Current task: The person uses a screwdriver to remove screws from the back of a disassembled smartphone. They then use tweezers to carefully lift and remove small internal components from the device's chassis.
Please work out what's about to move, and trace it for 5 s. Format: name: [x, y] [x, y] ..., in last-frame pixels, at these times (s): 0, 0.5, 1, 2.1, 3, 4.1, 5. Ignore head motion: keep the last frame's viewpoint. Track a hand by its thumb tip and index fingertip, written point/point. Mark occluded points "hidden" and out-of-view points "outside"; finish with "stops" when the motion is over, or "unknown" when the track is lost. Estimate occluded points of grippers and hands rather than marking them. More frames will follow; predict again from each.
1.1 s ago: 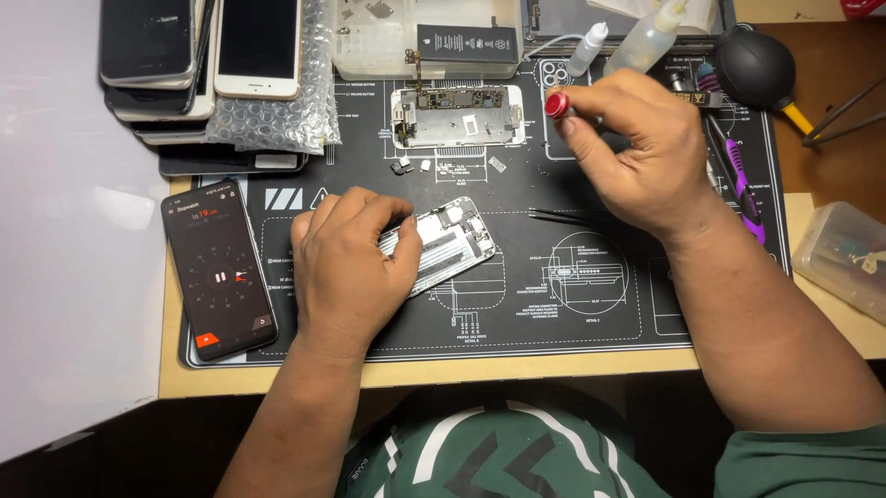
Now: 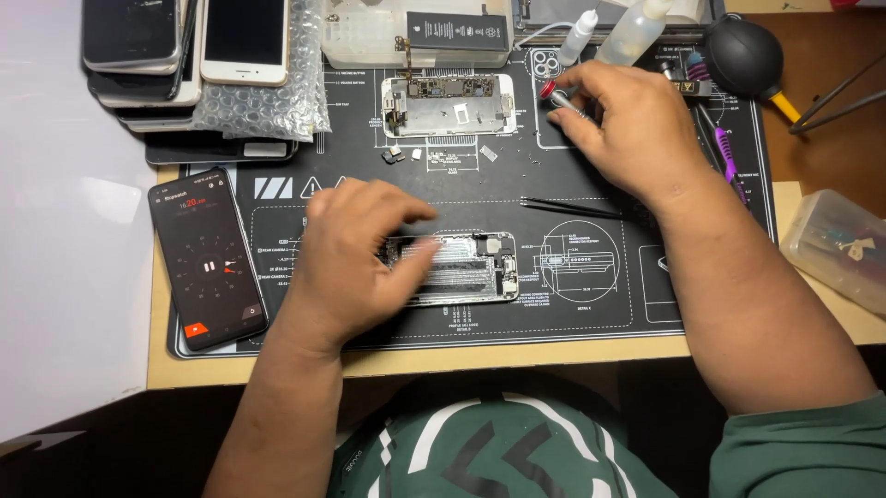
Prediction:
red-capped silver screwdriver: [569, 105] [586, 100] stops
opened silver smartphone chassis: [448, 268] [440, 247] [436, 237] [433, 237] [433, 237] [429, 237] [424, 238]
black tweezers: [572, 208] [562, 205] [559, 196] [616, 89] [602, 105] [539, 184] [477, 246]
left hand: [435, 246]/[433, 222] [463, 282]/[447, 201] [459, 271]/[440, 191] [458, 268]/[440, 193] [458, 268]/[440, 195] [395, 216]/[420, 198] [393, 209]/[412, 201]
right hand: [559, 116]/[566, 85] [574, 216]/[583, 201] [580, 220]/[583, 206] [618, 75]/[599, 56] [573, 123]/[559, 116] [502, 210]/[485, 198] [454, 257]/[441, 255]

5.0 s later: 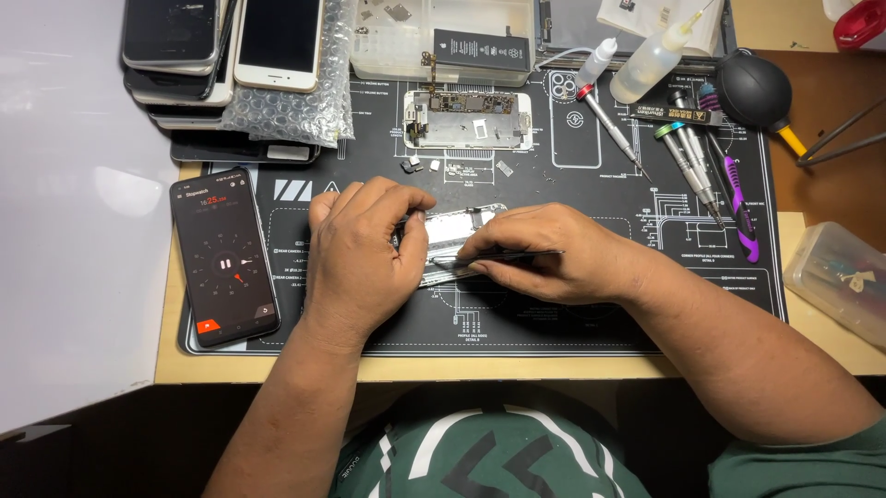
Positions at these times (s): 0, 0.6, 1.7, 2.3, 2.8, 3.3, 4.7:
black tweezers: [496, 257] [576, 220] [577, 229] [592, 220] [574, 221] [573, 219] [588, 212]
left hand: [413, 216]/[432, 209] [460, 247]/[461, 241] [490, 263]/[501, 259] [490, 259]/[499, 262] [483, 261]/[501, 256] [483, 261]/[501, 256] [477, 266]/[504, 251]
right hand: [472, 267]/[459, 264] [541, 234]/[546, 240] [548, 239]/[543, 243] [560, 232]/[551, 235] [551, 230]/[541, 230] [550, 229]/[541, 232] [555, 226]/[550, 227]

